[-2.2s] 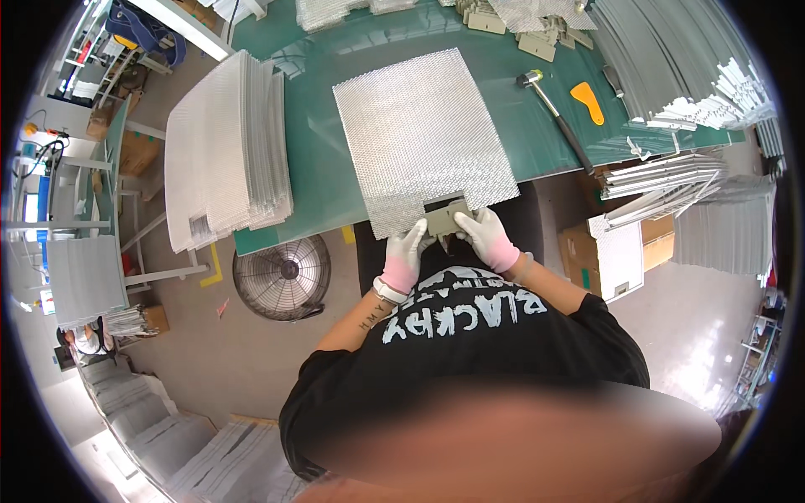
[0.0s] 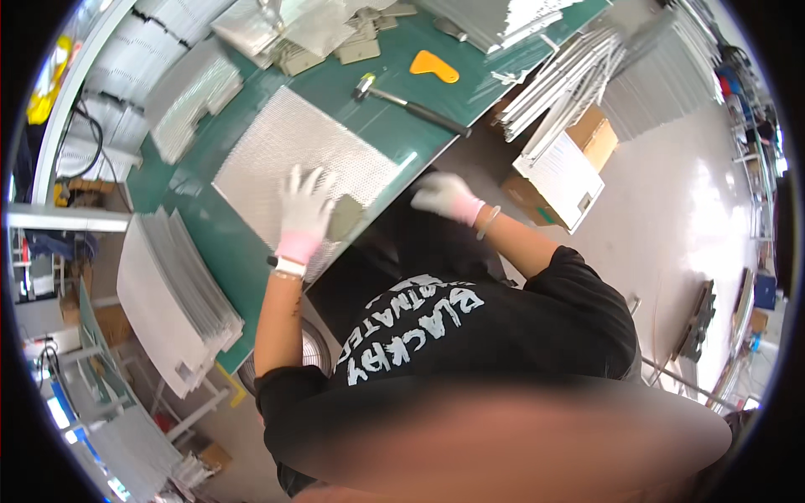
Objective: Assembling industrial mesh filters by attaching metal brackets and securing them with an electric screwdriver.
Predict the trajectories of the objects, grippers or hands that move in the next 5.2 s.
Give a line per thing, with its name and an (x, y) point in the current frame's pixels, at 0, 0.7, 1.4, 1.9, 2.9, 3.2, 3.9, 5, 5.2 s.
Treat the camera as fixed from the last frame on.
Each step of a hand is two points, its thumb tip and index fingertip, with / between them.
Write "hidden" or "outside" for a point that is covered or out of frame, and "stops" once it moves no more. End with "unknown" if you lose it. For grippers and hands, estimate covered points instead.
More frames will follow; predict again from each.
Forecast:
silver notched mesh sheet: (302, 174) (287, 164) (287, 164) (287, 164) (287, 164) (287, 164) (287, 164) (257, 158) (256, 157)
olive-gray metal bracket: (343, 218) (318, 208) (318, 208) (318, 208) (318, 208) (318, 208) (318, 208) (280, 204) (280, 204)
aluminum frame strip: hidden hidden hidden (582, 106) (476, 185) (362, 197) (422, 213) (386, 194) (386, 195)
left hand: (331, 200)/(330, 173) (417, 266)/(423, 250) (413, 249)/(416, 241) (428, 231)/(431, 223) (437, 215)/(438, 200) (234, 271)/(251, 248) (341, 300)/(309, 296) (317, 150)/(327, 140) (319, 151)/(331, 143)
right hand: (419, 199)/(422, 190) (531, 140)/(530, 142) (535, 118)/(538, 138) (547, 138)/(543, 140) (361, 276)/(360, 283) (477, 160)/(451, 167) (359, 109)/(353, 117) (379, 185)/(365, 161) (377, 187)/(363, 164)

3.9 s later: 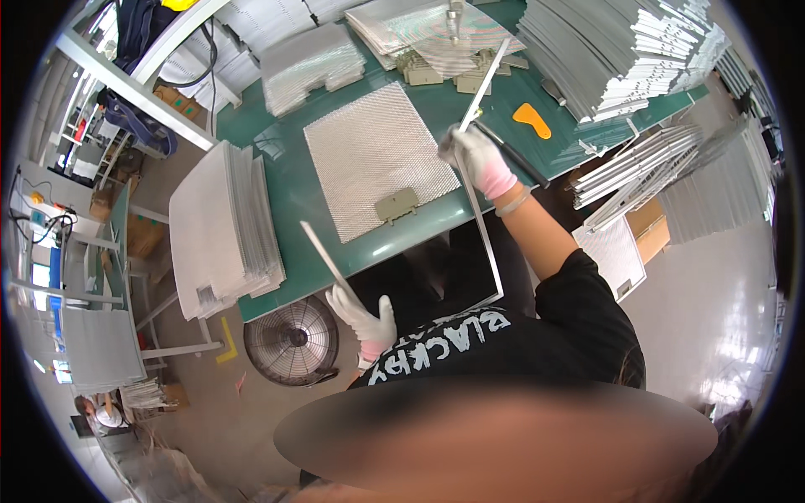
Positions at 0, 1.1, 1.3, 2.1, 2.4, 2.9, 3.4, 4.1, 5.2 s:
silver notched mesh sheet: (379, 157) (356, 144) (354, 143) (355, 152) (350, 148) (340, 118) (241, 90) (275, 36) (293, 46)
olive-gray metal bracket: (396, 205) (363, 189) (362, 191) (373, 195) (378, 197) (383, 212) (301, 196) (318, 119) (347, 134)
aluminum frame strip: (484, 239) (456, 215) (455, 216) (468, 209) (476, 218) (482, 223) (443, 182) (456, 147) (455, 150)
left hand: (385, 295)/(356, 281) (408, 158)/(419, 153) (409, 159)/(421, 156) (328, 231)/(314, 219) (322, 230)/(303, 203) (308, 252)/(287, 225) (223, 263)/(207, 243) (221, 184)/(196, 169) (274, 186)/(252, 168)
right hand: (458, 133)/(450, 139) (453, 205)/(446, 181) (451, 206)/(444, 183) (423, 160)/(420, 159) (433, 164)/(428, 161) (460, 177)/(450, 146) (401, 134)/(383, 94) (432, 77)/(421, 47) (433, 87)/(434, 78)

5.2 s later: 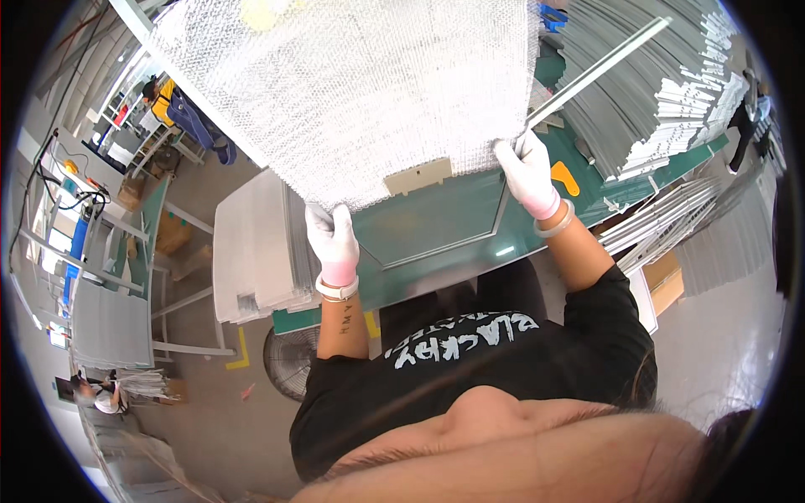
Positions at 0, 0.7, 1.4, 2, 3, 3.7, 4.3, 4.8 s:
silver notched mesh sheet: (377, 88) (415, 176) (424, 204) (430, 219) (466, 313) (442, 256) (415, 200) (414, 198)
olive-gray metal bracket: (418, 176) (432, 234) (436, 247) (435, 245) (438, 251) (433, 246) stops
aluminum frame strip: (503, 201) (507, 196) (512, 188) (509, 197) (523, 242) (569, 191) (497, 196) (499, 190)
left hand: (339, 209)/(320, 190) (334, 209)/(317, 183) (351, 229)/(334, 209) (346, 237)/(345, 232) (405, 300)/(421, 273) (397, 272)/(386, 265) (329, 211)/(323, 206) (337, 208)/(325, 221)
right hand: (491, 144)/(492, 136) (503, 148)/(496, 121) (497, 176)/(493, 158) (519, 155)/(511, 153) (578, 292)/(561, 275) (537, 181)/(535, 191) (502, 143)/(512, 158) (496, 145)/(548, 85)

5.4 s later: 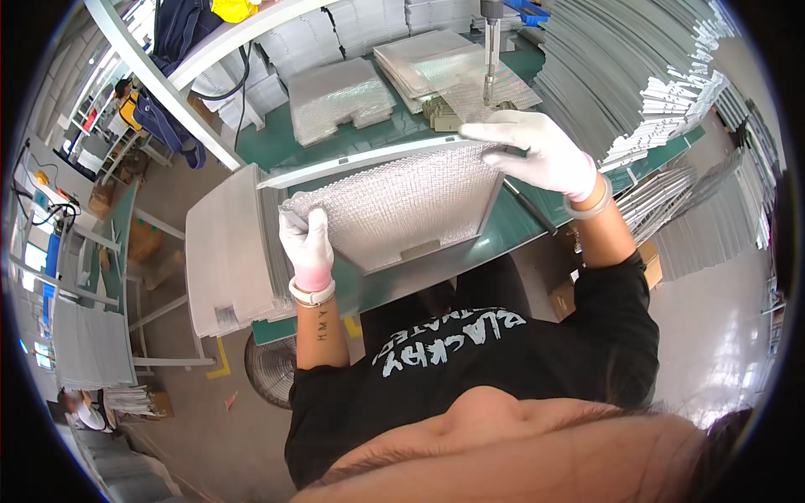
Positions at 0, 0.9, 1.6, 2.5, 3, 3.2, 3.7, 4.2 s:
silver notched mesh sheet: (405, 207) (400, 222) (392, 218) (397, 226) (402, 231) (398, 224) (344, 201) (362, 189)
olive-gray metal bracket: (420, 250) (414, 257) (407, 260) (414, 261) (417, 260) (418, 256) (366, 226) (317, 198)
aluminum frame strip: (496, 195) (490, 208) (487, 213) (496, 211) (493, 221) (490, 216) (332, 176) (360, 156)
black-handled mallet: (525, 204) (525, 204) (525, 204) (525, 204) (525, 204) (525, 204) (520, 195) (612, 113)
left hand: (318, 210)/(301, 192) (324, 200)/(275, 199) (306, 203)/(286, 186) (304, 202)/(288, 191) (306, 205)/(294, 194) (304, 203)/(285, 188) (464, 179)/(483, 163) (476, 167)/(459, 152)
right hand: (491, 161)/(469, 120) (432, 174)/(376, 170) (433, 169)/(374, 165) (362, 191)/(349, 175) (363, 204)/(355, 181) (383, 175)/(357, 135) (525, 208)/(527, 200) (608, 176)/(607, 120)

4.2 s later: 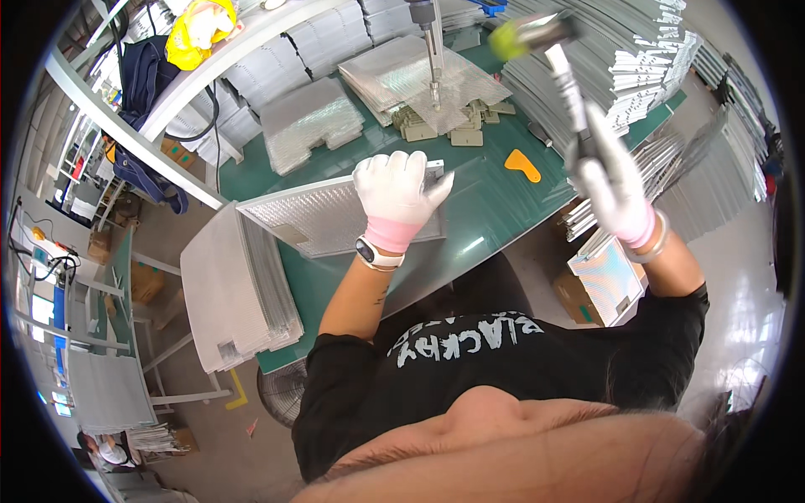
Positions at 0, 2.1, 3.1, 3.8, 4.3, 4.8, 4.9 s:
silver notched mesh sheet: (333, 218) (338, 197) (341, 196) (341, 196) (339, 199) stops
olive-gray metal bracket: (292, 233) (295, 199) (295, 200) stops
aluminum frame strip: (327, 185) (303, 160) (335, 163) (336, 161) (334, 164) stops
black-handled mallet: (572, 101) (502, 184) stops
orange electric screwdriver with screw feeder: (425, 15) (394, 62) (456, 29) (455, 31) (470, 48) (476, 68) (470, 84)
left hand: (444, 178)/(423, 166) (453, 165)/(445, 159) (454, 181)/(444, 161) (439, 171)/(437, 155) stops
right hand: (577, 169)/(568, 110) (361, 31)/(353, 29) outside outside outside/(486, 3) (472, 16)/(456, 28) (460, 67)/(441, 49)

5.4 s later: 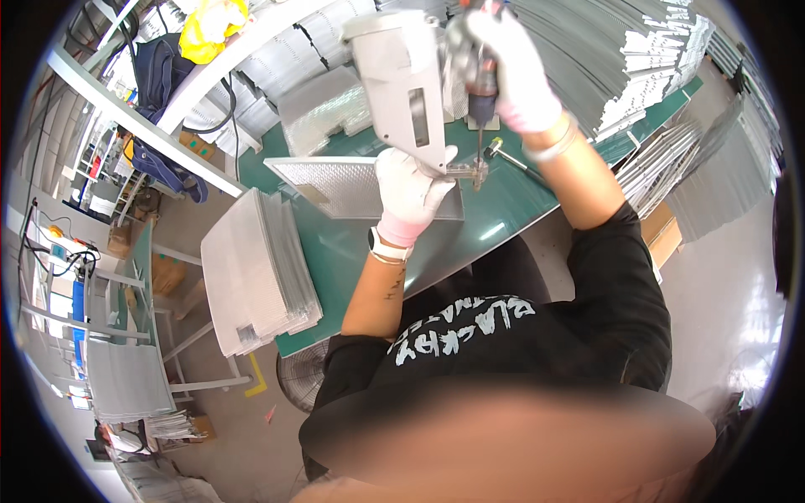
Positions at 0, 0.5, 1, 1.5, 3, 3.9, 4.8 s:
silver notched mesh sheet: (352, 189) (352, 188) (351, 187) (354, 184) (350, 193) (391, 215) (409, 212)
olive-gray metal bracket: (312, 192) (311, 194) (310, 193) (314, 191) (308, 199) (336, 197) (361, 201)
aluminum frame strip: (347, 160) (348, 156) (347, 154) (353, 149) (346, 165) (364, 250) (382, 267)
orange electric screwdriver with screw feeder: (483, 60) (505, 25) (502, 48) (481, 60) (505, 42) (505, 55) (510, 139)
left hand: (457, 178)/(454, 151) (451, 170)/(449, 154) (449, 169)/(447, 153) (457, 162)/(454, 147) (459, 174)/(454, 160) (451, 273)/(440, 272) (476, 267)/(488, 240)
right hand: (471, 24)/(460, 17) outside outside (465, 42)/(457, 31) outside (496, 28)/(479, 23) (534, 174)/(473, 154)

